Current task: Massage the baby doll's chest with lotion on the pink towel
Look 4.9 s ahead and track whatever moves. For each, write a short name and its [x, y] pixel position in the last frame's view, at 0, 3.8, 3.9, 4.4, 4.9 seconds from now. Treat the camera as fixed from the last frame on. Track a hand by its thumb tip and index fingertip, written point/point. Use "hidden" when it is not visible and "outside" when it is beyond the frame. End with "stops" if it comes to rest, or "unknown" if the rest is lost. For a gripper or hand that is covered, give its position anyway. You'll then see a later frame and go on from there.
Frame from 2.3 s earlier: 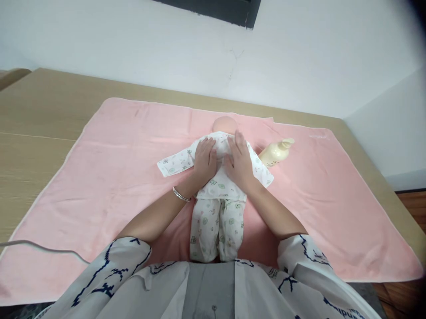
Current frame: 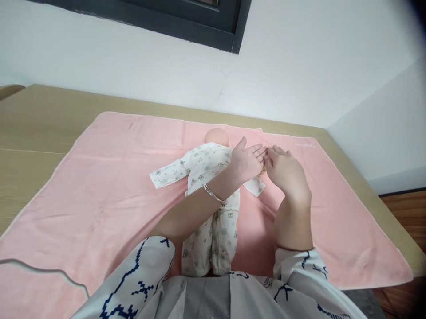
left hand: [248, 136]/[262, 144] [253, 229]/[265, 180] [228, 181]/[238, 156] [204, 155]/[210, 150] [204, 157]/[211, 151]

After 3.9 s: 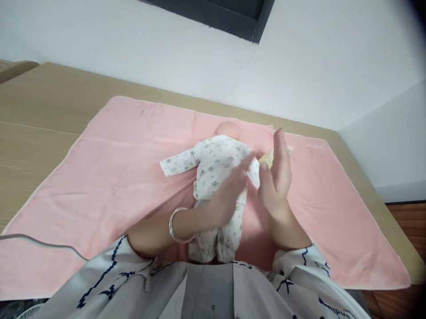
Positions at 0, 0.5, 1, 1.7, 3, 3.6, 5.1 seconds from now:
left hand: [246, 173]/[256, 149] [214, 147]/[221, 143] [214, 150]/[221, 144] [214, 150]/[222, 144] [223, 158]/[222, 149] stops
right hand: [266, 166]/[284, 133] [224, 160]/[218, 150] [223, 160]/[220, 149] [227, 157]/[231, 146] [230, 155]/[230, 146] [229, 155]/[234, 143] [230, 156]/[231, 146]

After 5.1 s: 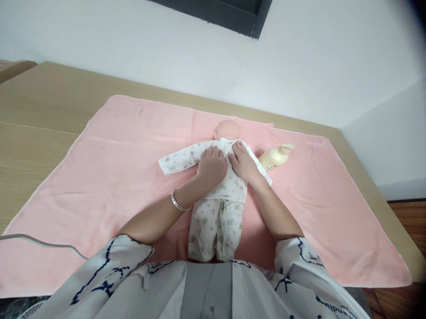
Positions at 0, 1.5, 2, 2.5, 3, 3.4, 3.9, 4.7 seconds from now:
right hand: [229, 155]/[231, 145] [225, 157]/[228, 143] [225, 163]/[227, 145] [226, 157]/[227, 145] [225, 164]/[225, 151] [227, 162]/[229, 150] [233, 157]/[231, 150] [230, 156]/[231, 146]

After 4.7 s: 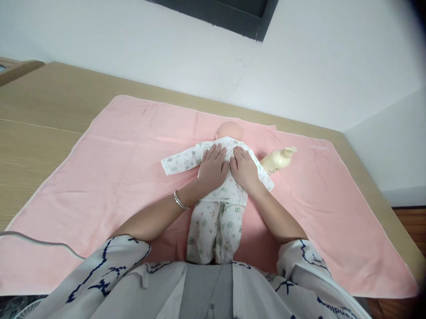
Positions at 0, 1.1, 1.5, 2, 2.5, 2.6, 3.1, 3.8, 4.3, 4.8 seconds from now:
left hand: [226, 162]/[226, 149] [224, 159]/[222, 149] [223, 156]/[222, 148] [223, 157]/[221, 147] [223, 157]/[222, 147] [222, 156]/[221, 145] [222, 158]/[223, 149] [221, 156]/[223, 146] [218, 154]/[220, 145] [218, 155]/[218, 145]
right hand: [232, 158]/[233, 148] [232, 158]/[229, 152] [229, 163]/[227, 156] [229, 160]/[231, 148] [228, 164]/[230, 152] [227, 166]/[228, 154] [228, 163]/[228, 153] [227, 167]/[225, 155] [231, 159]/[231, 144] [224, 164]/[222, 150]

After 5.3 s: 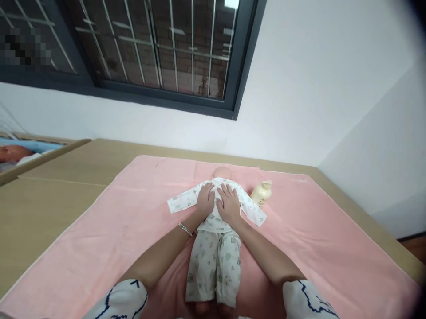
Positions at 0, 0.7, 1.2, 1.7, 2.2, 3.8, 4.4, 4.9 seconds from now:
baby doll in white patterned pajamas: [218, 219] [217, 227] stops
left hand: [212, 191]/[216, 185] [173, 262]/[174, 244] outside outside unknown
right hand: [218, 199]/[217, 189] [221, 244]/[223, 222] [251, 277]/[259, 254] [248, 275]/[253, 255] [246, 276]/[251, 255] unknown

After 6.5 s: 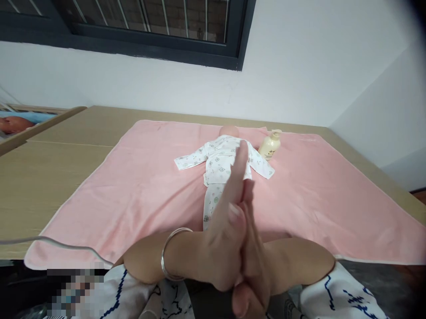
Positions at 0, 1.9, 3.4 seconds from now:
left hand: [229, 180]/[239, 150] [201, 148]/[238, 138] [221, 143]/[224, 140]
right hand: [205, 315]/[240, 217] [194, 295]/[228, 198] [225, 151]/[219, 144]

